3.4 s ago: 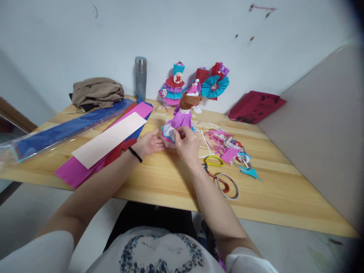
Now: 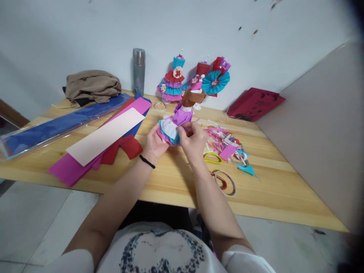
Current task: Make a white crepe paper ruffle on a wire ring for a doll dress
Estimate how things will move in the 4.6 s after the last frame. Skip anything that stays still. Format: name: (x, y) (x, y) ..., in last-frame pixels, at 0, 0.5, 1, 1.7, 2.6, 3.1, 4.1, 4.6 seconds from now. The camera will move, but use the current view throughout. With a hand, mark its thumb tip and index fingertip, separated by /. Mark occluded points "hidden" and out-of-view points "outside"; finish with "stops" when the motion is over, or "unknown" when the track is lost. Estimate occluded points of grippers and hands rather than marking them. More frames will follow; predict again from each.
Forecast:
left hand: (161, 122)/(170, 117) (165, 132)/(169, 120) (166, 126)/(168, 119) (170, 128)/(166, 120) (170, 128)/(167, 124) (170, 129)/(167, 121) stops
right hand: (180, 128)/(181, 130) (179, 128)/(178, 132) (165, 137)/(173, 127) (177, 131)/(177, 127) (179, 127)/(176, 129) (181, 133)/(174, 132) (179, 128)/(179, 132) (189, 126)/(190, 135)

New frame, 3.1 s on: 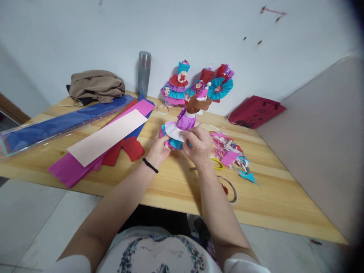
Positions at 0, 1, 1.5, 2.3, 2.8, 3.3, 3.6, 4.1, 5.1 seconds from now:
left hand: (174, 133)/(171, 124) (174, 132)/(172, 123) (173, 134)/(171, 123) (175, 134)/(172, 123) (175, 135)/(173, 127) (175, 135)/(171, 125) (173, 132)/(171, 127) (167, 128)/(172, 127) (169, 132)/(171, 127)
right hand: (186, 138)/(179, 135) (183, 132)/(183, 136) (193, 131)/(194, 140) (192, 130)/(191, 133) (179, 134)/(179, 138) (178, 134)/(177, 139) (180, 134)/(179, 139) (221, 83)/(220, 86) (205, 82)/(206, 85)

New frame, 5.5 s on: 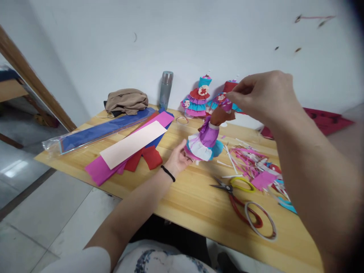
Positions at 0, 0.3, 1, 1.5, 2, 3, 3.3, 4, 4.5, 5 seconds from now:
purple and brown crepe paper doll dress: (208, 135) (209, 132) (207, 132) (207, 130) (204, 130) (201, 131) stops
white crepe paper ruffle: (199, 149) (202, 146) (200, 143) (201, 142) (198, 143) (194, 144) (194, 143) stops
left hand: (186, 140)/(191, 142) (187, 142)/(191, 142) (190, 141)/(192, 135) (192, 142)/(194, 138) (197, 148)/(191, 133) (196, 147)/(189, 130) (196, 145)/(188, 131) (195, 146)/(189, 131) (193, 144)/(191, 129) (187, 136)/(189, 129)
right hand: (234, 95)/(231, 97) (236, 94)/(232, 94) (226, 89)/(228, 93) (228, 87)/(231, 93) (224, 88)/(224, 94) (206, 146)/(208, 146) (206, 147)/(208, 148) (203, 146)/(205, 148) (203, 144)/(208, 147) (204, 143)/(208, 144)

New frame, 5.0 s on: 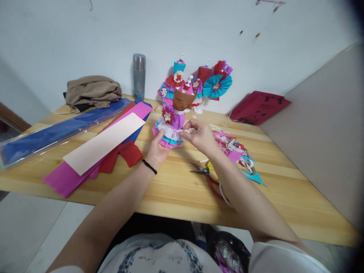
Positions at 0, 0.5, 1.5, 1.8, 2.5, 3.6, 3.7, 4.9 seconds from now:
left hand: (164, 128)/(166, 119) (167, 130)/(167, 123) (166, 130)/(166, 123) (166, 131)/(166, 123) (167, 131)/(167, 123) (169, 133)/(169, 125) (169, 133)/(170, 126) (163, 129)/(168, 124)
right hand: (180, 133)/(184, 133) (181, 133)/(185, 134) (181, 129)/(182, 128) (182, 127)/(184, 129) (182, 127)/(183, 124) (185, 127)/(181, 122) (183, 124)/(180, 121) (176, 121)/(182, 109)

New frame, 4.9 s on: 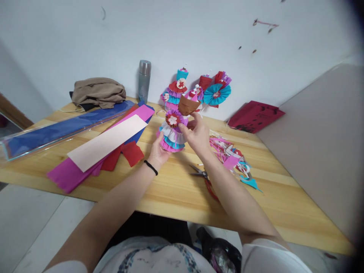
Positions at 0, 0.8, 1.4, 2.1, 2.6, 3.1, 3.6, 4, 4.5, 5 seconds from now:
white crepe paper ruffle: (173, 134) (174, 136) (176, 135) (183, 144) (188, 140) (187, 137) (189, 135) (196, 135) (195, 136) (186, 137)
left hand: (165, 131)/(170, 126) (167, 133)/(169, 126) (157, 133)/(164, 132) (150, 122)/(153, 121) (174, 127)/(173, 114) (178, 118)/(175, 104) (175, 117)/(171, 112) (186, 150)/(185, 142) (185, 149)/(183, 141) (184, 150)/(181, 146)
right hand: (179, 124)/(185, 113) (187, 87)/(190, 88) (193, 84)/(192, 89) (189, 84)/(201, 92) (191, 85)/(200, 93) (208, 94)/(210, 98) (190, 140)/(190, 143) (200, 136)/(200, 139) (198, 138)/(199, 140) (191, 143)/(185, 141)

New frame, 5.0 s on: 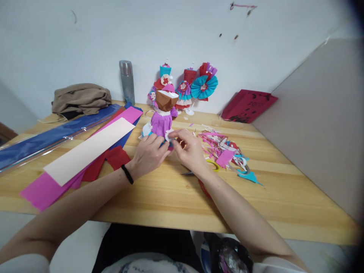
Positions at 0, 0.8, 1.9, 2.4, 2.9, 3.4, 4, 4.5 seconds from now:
white crepe paper ruffle: (169, 136) (147, 132) (170, 133) stops
left hand: (169, 150)/(166, 146) (169, 152)/(167, 149) (151, 144)/(158, 146) (151, 140)/(158, 137) (156, 139)/(162, 135) (158, 140)/(164, 136) stops
right hand: (175, 141)/(168, 141) (169, 129)/(173, 130) (169, 129)/(174, 130) (170, 135)/(169, 135) (169, 137)/(165, 131) (169, 139)/(164, 131) (170, 139)/(165, 132) (173, 139)/(167, 132)

